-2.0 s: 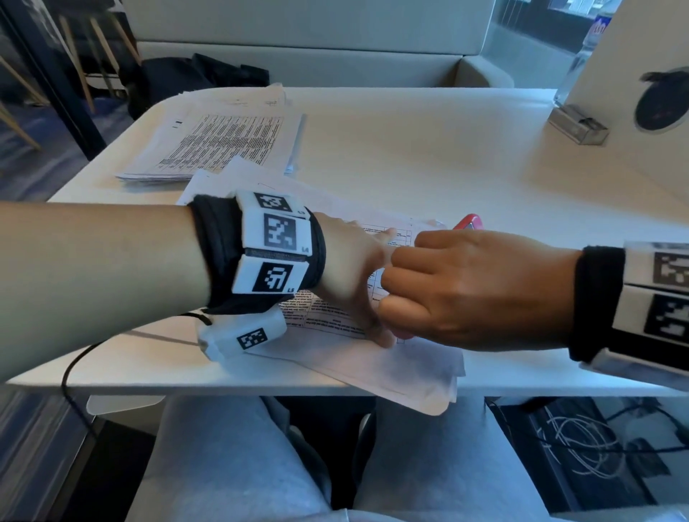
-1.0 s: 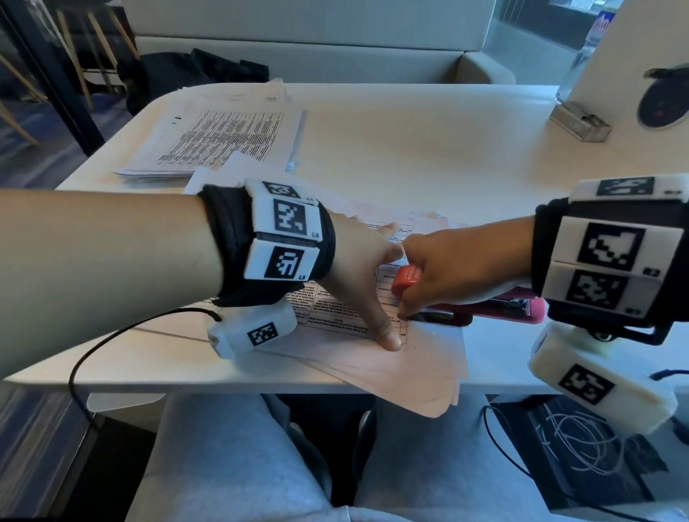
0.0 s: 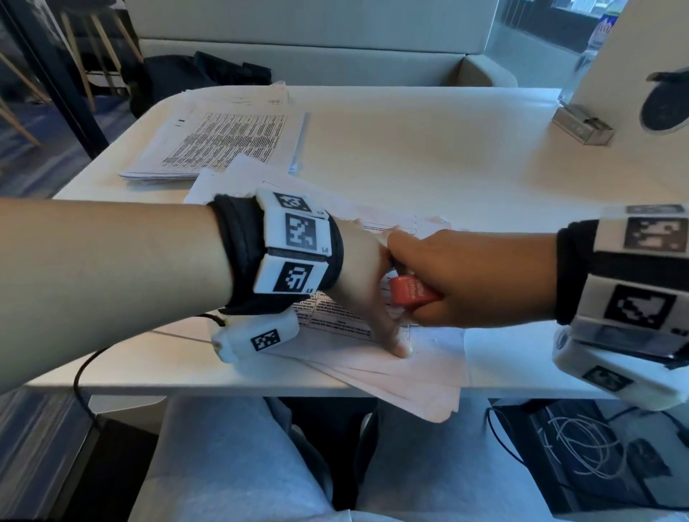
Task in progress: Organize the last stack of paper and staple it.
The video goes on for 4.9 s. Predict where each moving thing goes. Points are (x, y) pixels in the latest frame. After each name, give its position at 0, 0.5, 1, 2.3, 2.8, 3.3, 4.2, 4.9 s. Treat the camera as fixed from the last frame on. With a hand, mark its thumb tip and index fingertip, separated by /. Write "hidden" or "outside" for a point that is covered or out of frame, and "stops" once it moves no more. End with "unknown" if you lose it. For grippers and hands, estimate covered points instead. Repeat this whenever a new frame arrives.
red stapler: (418, 292) (442, 261) (471, 226) (454, 308) (421, 294) (426, 289) (481, 277) (506, 276)

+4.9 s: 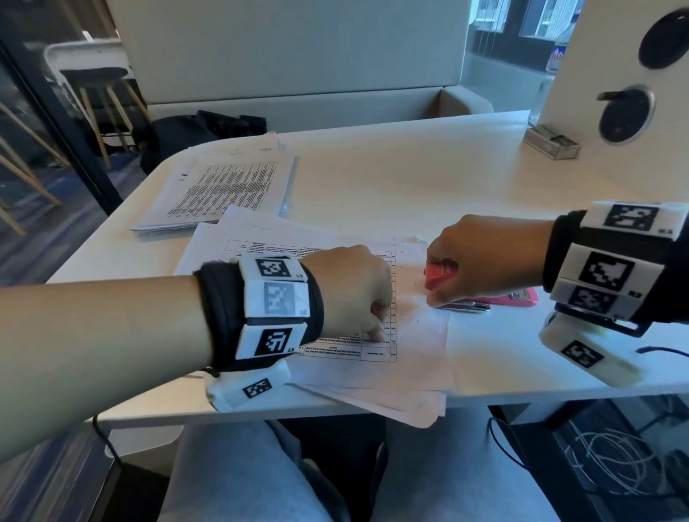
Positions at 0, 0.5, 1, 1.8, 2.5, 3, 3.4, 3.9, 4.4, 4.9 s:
red stapler: (476, 291) (478, 294) (471, 297) hidden hidden hidden hidden hidden hidden (455, 278)
left hand: (390, 336)/(377, 327) (386, 310)/(379, 321) (388, 315)/(380, 319) unknown
right hand: (419, 301)/(436, 281) (418, 289)/(399, 281) (415, 294)/(388, 292) unknown

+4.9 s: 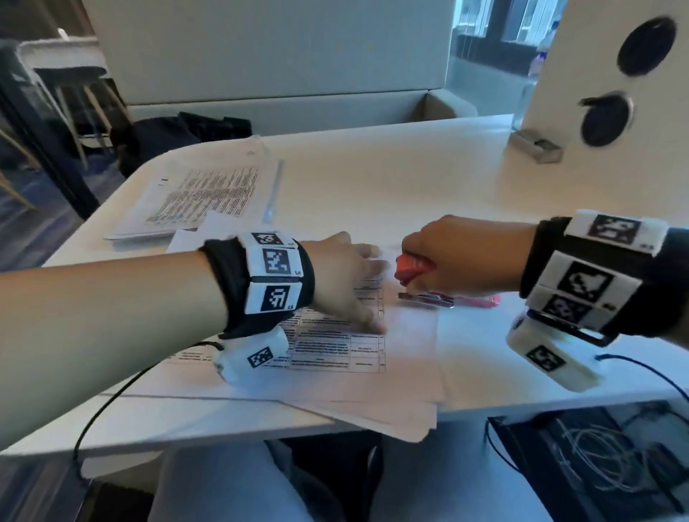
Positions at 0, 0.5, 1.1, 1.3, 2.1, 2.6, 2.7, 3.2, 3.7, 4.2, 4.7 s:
red stapler: (444, 285) (422, 283) (420, 289) (406, 287) (391, 285) (378, 298) (379, 290) (421, 288) (438, 278) (409, 286) (409, 286)
left hand: (390, 330)/(383, 269) (394, 330)/(383, 269) (394, 334)/(383, 255) (397, 333)/(387, 272) (400, 331)/(391, 286) (400, 327)/(388, 291) (402, 323)/(389, 294) (400, 331)/(387, 277) (378, 347)/(381, 254) (369, 314)/(374, 294) (374, 310)/(372, 308)
right hand: (402, 282)/(420, 272) (387, 292)/(401, 271) (394, 302)/(407, 281) (387, 303)/(401, 279) (378, 300)/(377, 274) (372, 308)/(363, 290) (370, 305)/(367, 278) (375, 303)/(370, 269) (383, 295)/(397, 268) (390, 308)/(373, 298) (407, 324)/(367, 315)

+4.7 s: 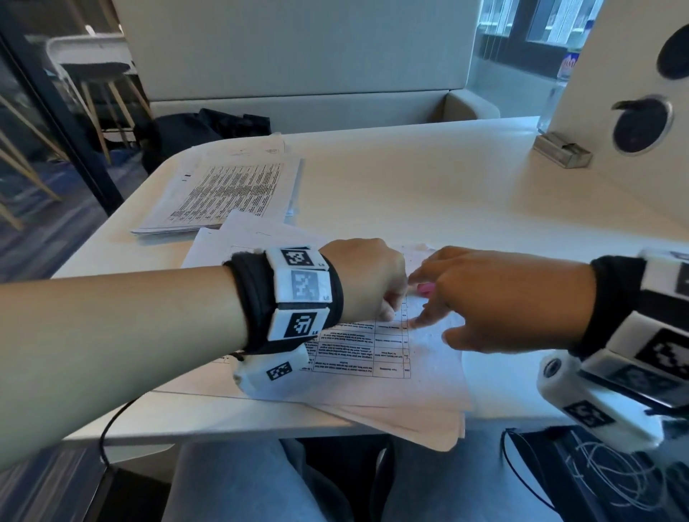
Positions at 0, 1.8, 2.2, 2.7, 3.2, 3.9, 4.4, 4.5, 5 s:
red stapler: (428, 290) (428, 290) hidden hidden hidden hidden hidden hidden (544, 258)

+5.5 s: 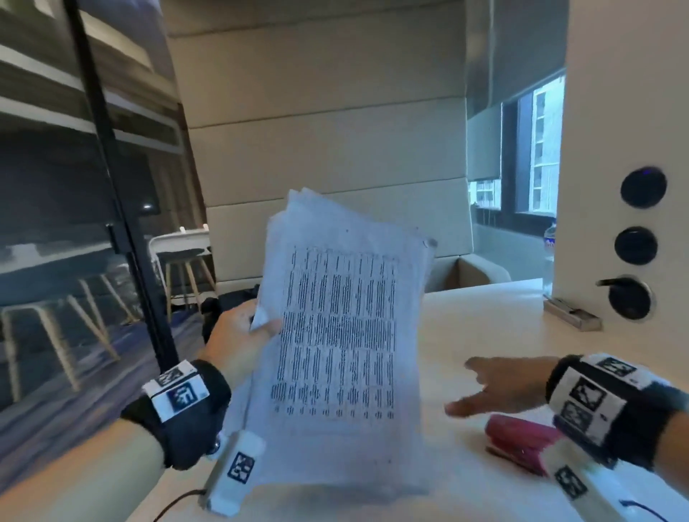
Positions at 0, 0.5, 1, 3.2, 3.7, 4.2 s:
red stapler: (527, 443) (527, 443) (527, 443) (527, 443) (527, 442) (480, 178)
stack of printed sheets with tables: (336, 336) (366, 314) (379, 330) (372, 328) (359, 353) (398, 370)
left hand: (283, 320)/(288, 306) (299, 283)/(279, 252) (310, 251)/(292, 199) (334, 358)/(334, 353) (316, 354)/(312, 346) (332, 354)/(347, 359)
right hand: (442, 410)/(467, 368) (404, 284)/(405, 273) (405, 253)/(414, 262) (399, 373)/(404, 360) (507, 433)/(522, 424) (482, 160)/(484, 155)

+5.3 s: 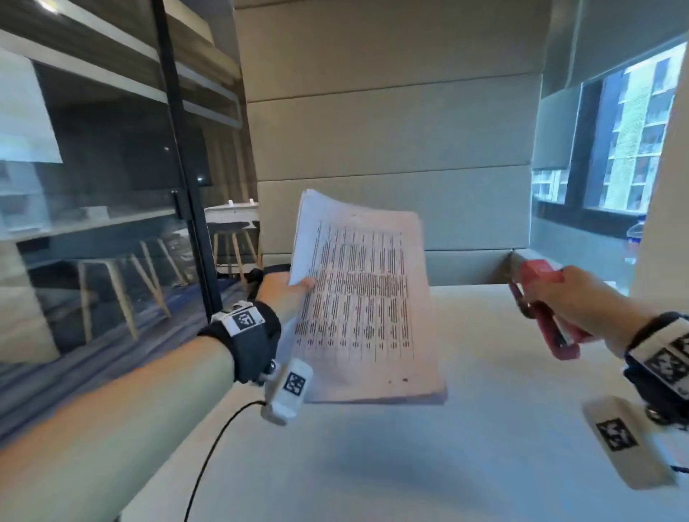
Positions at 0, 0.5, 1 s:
red stapler: (549, 309) (509, 437) (496, 427)
stack of printed sheets with tables: (361, 293) (326, 301) (329, 334)
left hand: (314, 277)/(316, 286) (294, 289)/(284, 291) (305, 313)/(286, 314)
right hand: (527, 287)/(537, 298) (495, 441)/(506, 442) (479, 429)/(492, 430)

